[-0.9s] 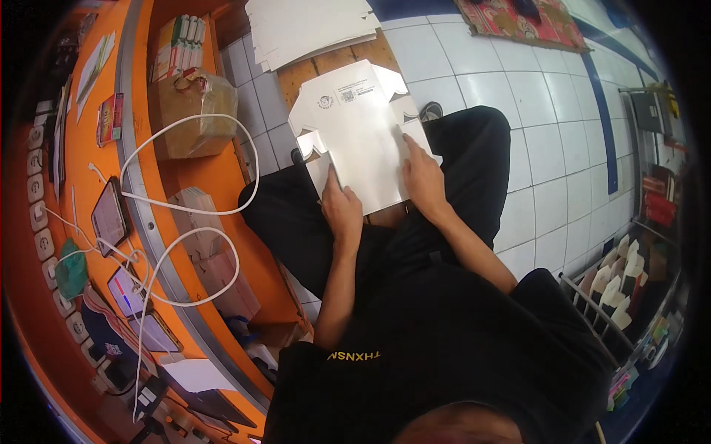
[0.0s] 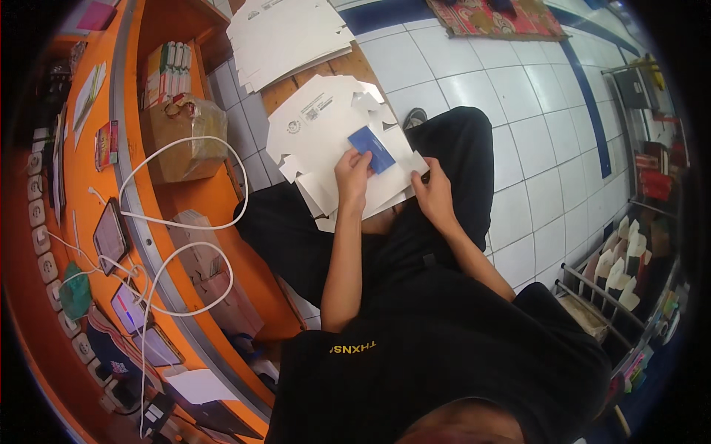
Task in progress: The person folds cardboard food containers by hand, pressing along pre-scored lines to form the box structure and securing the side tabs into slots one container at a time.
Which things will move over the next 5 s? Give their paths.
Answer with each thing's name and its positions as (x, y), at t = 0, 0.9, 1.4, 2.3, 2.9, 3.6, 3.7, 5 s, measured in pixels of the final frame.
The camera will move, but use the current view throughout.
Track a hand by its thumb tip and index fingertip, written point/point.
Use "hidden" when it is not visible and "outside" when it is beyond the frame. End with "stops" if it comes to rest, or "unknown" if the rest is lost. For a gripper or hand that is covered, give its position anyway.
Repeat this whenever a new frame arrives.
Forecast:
white cardboard food box blank: (342, 147) (346, 137) (330, 133) (342, 136) (366, 147) (336, 158) (339, 158) hidden
white cardboard food box blank: (325, 221) (325, 221) (325, 221) (325, 221) (325, 221) (325, 221) (325, 221) (339, 153)
left hand: (370, 151)/(369, 148) (324, 169)/(315, 156) (333, 161)/(326, 156) (302, 161)/(313, 161) (329, 174)/(328, 173) (385, 163)/(376, 167) (380, 161)/(378, 164) (332, 198)/(299, 195)
right hand: (414, 171)/(418, 159) (407, 158)/(408, 151) (401, 157)/(404, 138) (361, 193)/(364, 188) (341, 190)/(337, 172) (391, 135)/(393, 134) (388, 147)/(389, 145) (392, 167)/(410, 139)

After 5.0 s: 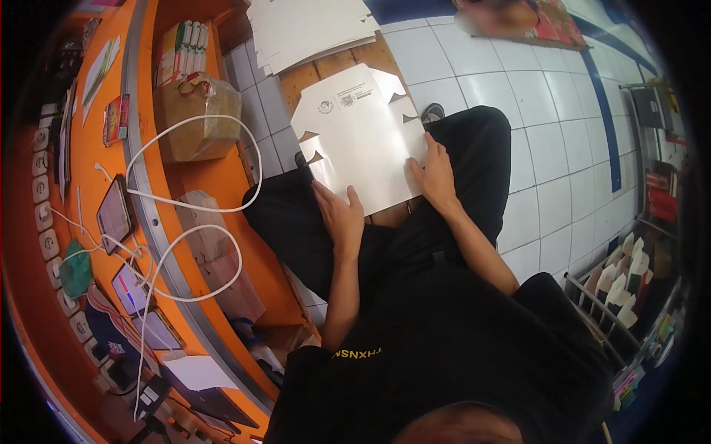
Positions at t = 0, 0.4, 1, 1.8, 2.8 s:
left hand: (349, 186)/(314, 180) (339, 181)/(313, 178) (339, 175)/(327, 164) (345, 167)/(335, 162) (358, 198)/(351, 200)
right hand: (412, 161)/(432, 134) (416, 157)/(433, 134) (416, 142)/(427, 130) (407, 146)/(410, 134) (412, 181)/(416, 176)

